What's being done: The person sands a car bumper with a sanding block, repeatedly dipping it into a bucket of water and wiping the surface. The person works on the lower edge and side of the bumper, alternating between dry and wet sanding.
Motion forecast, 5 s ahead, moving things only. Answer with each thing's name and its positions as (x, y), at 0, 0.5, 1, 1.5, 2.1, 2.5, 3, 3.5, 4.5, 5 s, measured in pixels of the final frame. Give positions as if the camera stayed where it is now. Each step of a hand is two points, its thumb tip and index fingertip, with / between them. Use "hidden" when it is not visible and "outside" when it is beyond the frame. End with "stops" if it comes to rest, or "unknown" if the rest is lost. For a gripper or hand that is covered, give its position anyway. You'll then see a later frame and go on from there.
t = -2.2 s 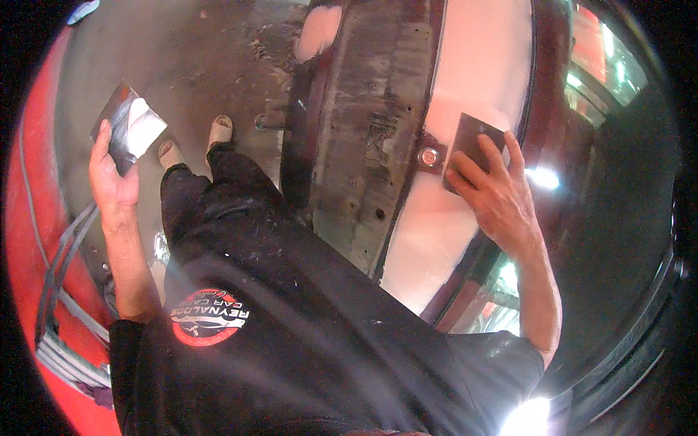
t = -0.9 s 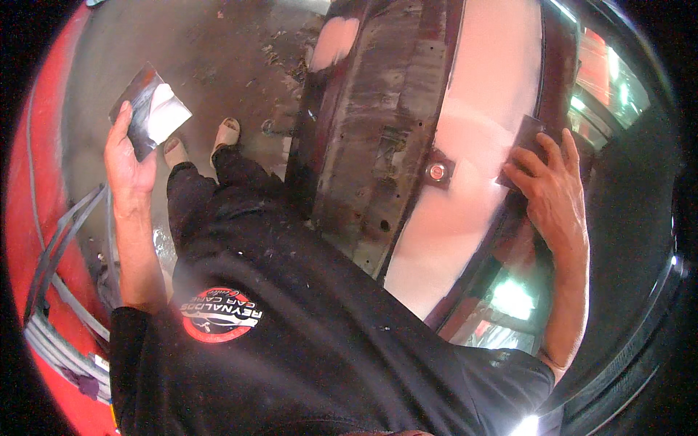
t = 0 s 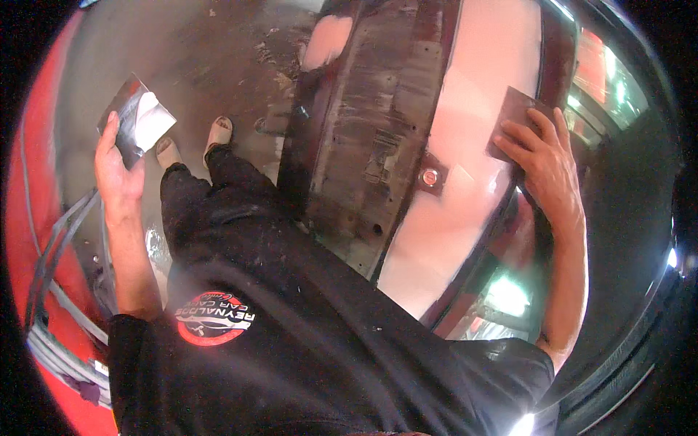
larger metal plate with body filler: (137, 121) (140, 121) (141, 117) (183, 100) (196, 65) outside outside outside outside outside
smaller metal filler spreader: (519, 128) (496, 75) (501, 118) (426, 135) (242, 87) outside (372, 28) (318, 117) (400, 17) (471, 113)
left hand: (114, 114)/(123, 106) (114, 120)/(122, 109) (117, 110)/(127, 100) (150, 88)/(174, 76) (163, 64)/(192, 64) outside outside outside outside outside
right hand: (528, 158)/(503, 140) (498, 91)/(476, 73) (492, 135)/(483, 115) (416, 198)/(409, 145) (216, 134)/(200, 88) (269, 22)/outside (350, 48)/(381, 25) (314, 117)/(330, 127) (377, 13)/(414, 25) (453, 110)/(486, 123)

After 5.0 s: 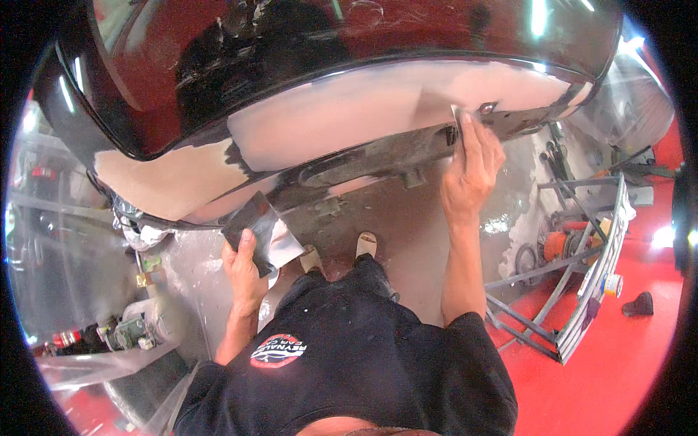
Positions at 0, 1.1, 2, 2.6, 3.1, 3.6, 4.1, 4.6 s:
larger metal plate with body filler: (262, 234) (273, 238) (278, 238) (269, 241) (258, 244) (251, 249) (243, 249) (241, 252)
smaller metal filler spreader: (457, 129) (459, 99) (470, 111) (428, 110) (399, 124) (381, 120) (350, 109) (307, 122)
left hand: (246, 231)/(250, 218) (258, 234)/(262, 219) (263, 236)/(267, 222) (256, 238)/(259, 223) (246, 243)/(251, 228) (241, 246)/(247, 230) (235, 247)/(241, 230) (232, 248)/(238, 234)
right hand: (462, 146)/(464, 117) (447, 114)/(437, 87) (465, 130)/(455, 101) (422, 134)/(407, 102) (397, 145)/(378, 115) (371, 143)/(352, 114) (340, 133)/(317, 102) (306, 145)/(278, 114)

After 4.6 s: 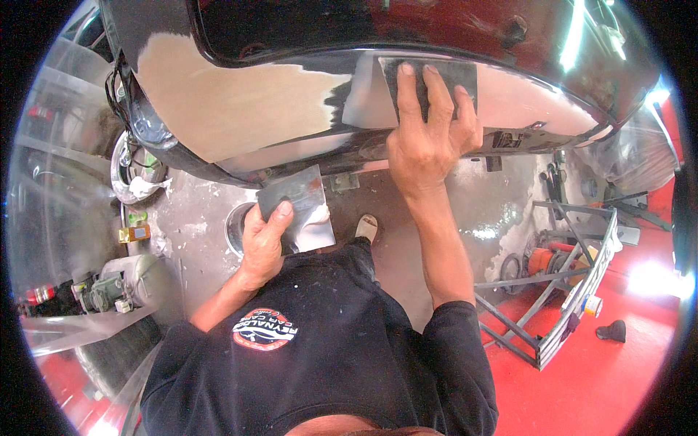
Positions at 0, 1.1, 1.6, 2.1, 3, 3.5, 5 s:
larger metal plate with body filler: (296, 210) (358, 183) (340, 194) (340, 194) (282, 203) (288, 183) (305, 188)
smaller metal filler spreader: (430, 92) (544, 153) (562, 112) (531, 103) (397, 98) (354, 202) (415, 111)
left hand: (288, 205)/(293, 191) (356, 206)/(353, 162) (330, 176)/(336, 166) (328, 173)/(338, 165) (258, 184)/(274, 166) (275, 171)/(286, 156) (281, 162)/(297, 152)
right hand: (416, 112)/(406, 73) (531, 169)/(556, 151) (552, 119)/(570, 105) (517, 114)/(544, 92) (371, 129)/(402, 68) (341, 246)/(320, 224) (392, 132)/(424, 88)

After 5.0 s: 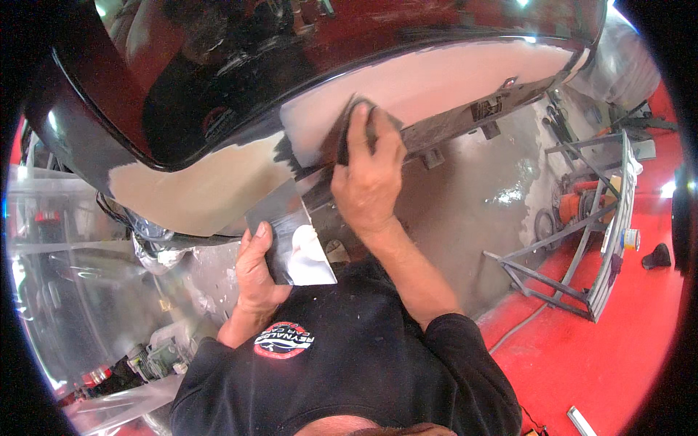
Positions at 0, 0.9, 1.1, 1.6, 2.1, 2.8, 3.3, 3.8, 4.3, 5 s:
larger metal plate with body filler: (291, 238) (332, 184) (347, 177) (301, 196) (301, 202) (294, 213) (286, 214) (258, 226) (312, 210) (374, 207)
smaller metal filler spreader: (365, 129) (436, 203) (412, 202) (497, 100) (486, 98) (501, 92) (456, 104) (350, 151) (371, 193) (417, 226)
left hand: (261, 224)/(274, 208) (320, 183)/(325, 159) (341, 180)/(336, 154) (304, 213)/(283, 180) (296, 217)/(281, 188) (281, 217)/(273, 197) (271, 215)/(268, 195) (232, 231)/(231, 207) (265, 195)/(297, 189) (370, 190)/(383, 183)
right hand: (354, 156)/(362, 104) (435, 231)/(419, 205) (410, 237)/(389, 213) (495, 109)/(506, 91) (475, 108)/(491, 83) (501, 99)/(514, 79) (440, 119)/(463, 82) (338, 176)/(341, 129) (367, 224)/(352, 191) (408, 267)/(396, 247)

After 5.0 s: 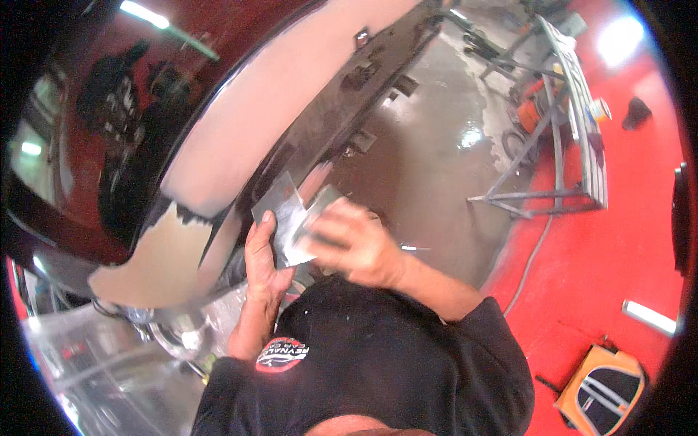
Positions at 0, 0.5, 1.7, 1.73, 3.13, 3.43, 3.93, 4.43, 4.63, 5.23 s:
larger metal plate with body filler: (284, 221) (246, 257) (297, 315) (297, 317) (225, 354) (241, 342) (217, 335) (227, 331) (235, 332) (223, 323)
smaller metal filler spreader: (320, 220) (314, 264) (320, 316) (322, 306) (331, 329) (355, 310) (338, 338) (318, 304) (310, 293) (288, 244)
left hand: (270, 210)/(284, 197) (238, 263)/(244, 245) (280, 318)/(282, 303) (281, 320)/(283, 304) (219, 359)/(208, 348) (232, 341)/(228, 328) (211, 332)/(213, 322) (224, 327)/(225, 320) (232, 327)/(233, 321) (222, 319)/(224, 317)
right hand: (334, 260)/(305, 248) (333, 278)/(303, 282) (352, 322)/(324, 340) (351, 310)/(323, 326) (337, 333)/(322, 322) (359, 310)/(353, 298) (348, 339)/(349, 328) (319, 307)/(317, 296) (312, 295)/(310, 286) (286, 248)/(289, 238)

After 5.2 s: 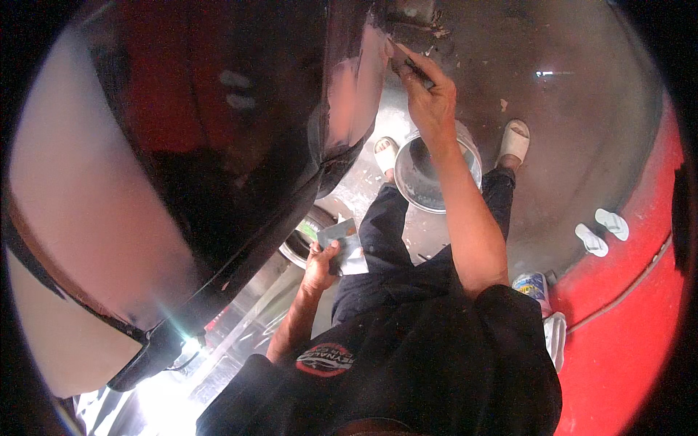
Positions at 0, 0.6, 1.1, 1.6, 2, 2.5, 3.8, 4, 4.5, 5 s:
smaller metal filler spreader: (404, 62) (381, 151) (379, 67) (410, 130) (381, 53) (365, 159) (374, 103) (372, 151) (396, 69) (348, 123)
right hand: (402, 72)/(399, 48) (389, 158)/(377, 132) (387, 89)/(373, 50) (404, 142)/(396, 110) (388, 70)/(378, 36) (376, 170)/(365, 142) (374, 123)/(368, 89) (378, 163)/(368, 137) (397, 74)/(392, 53) (354, 150)/(351, 103)

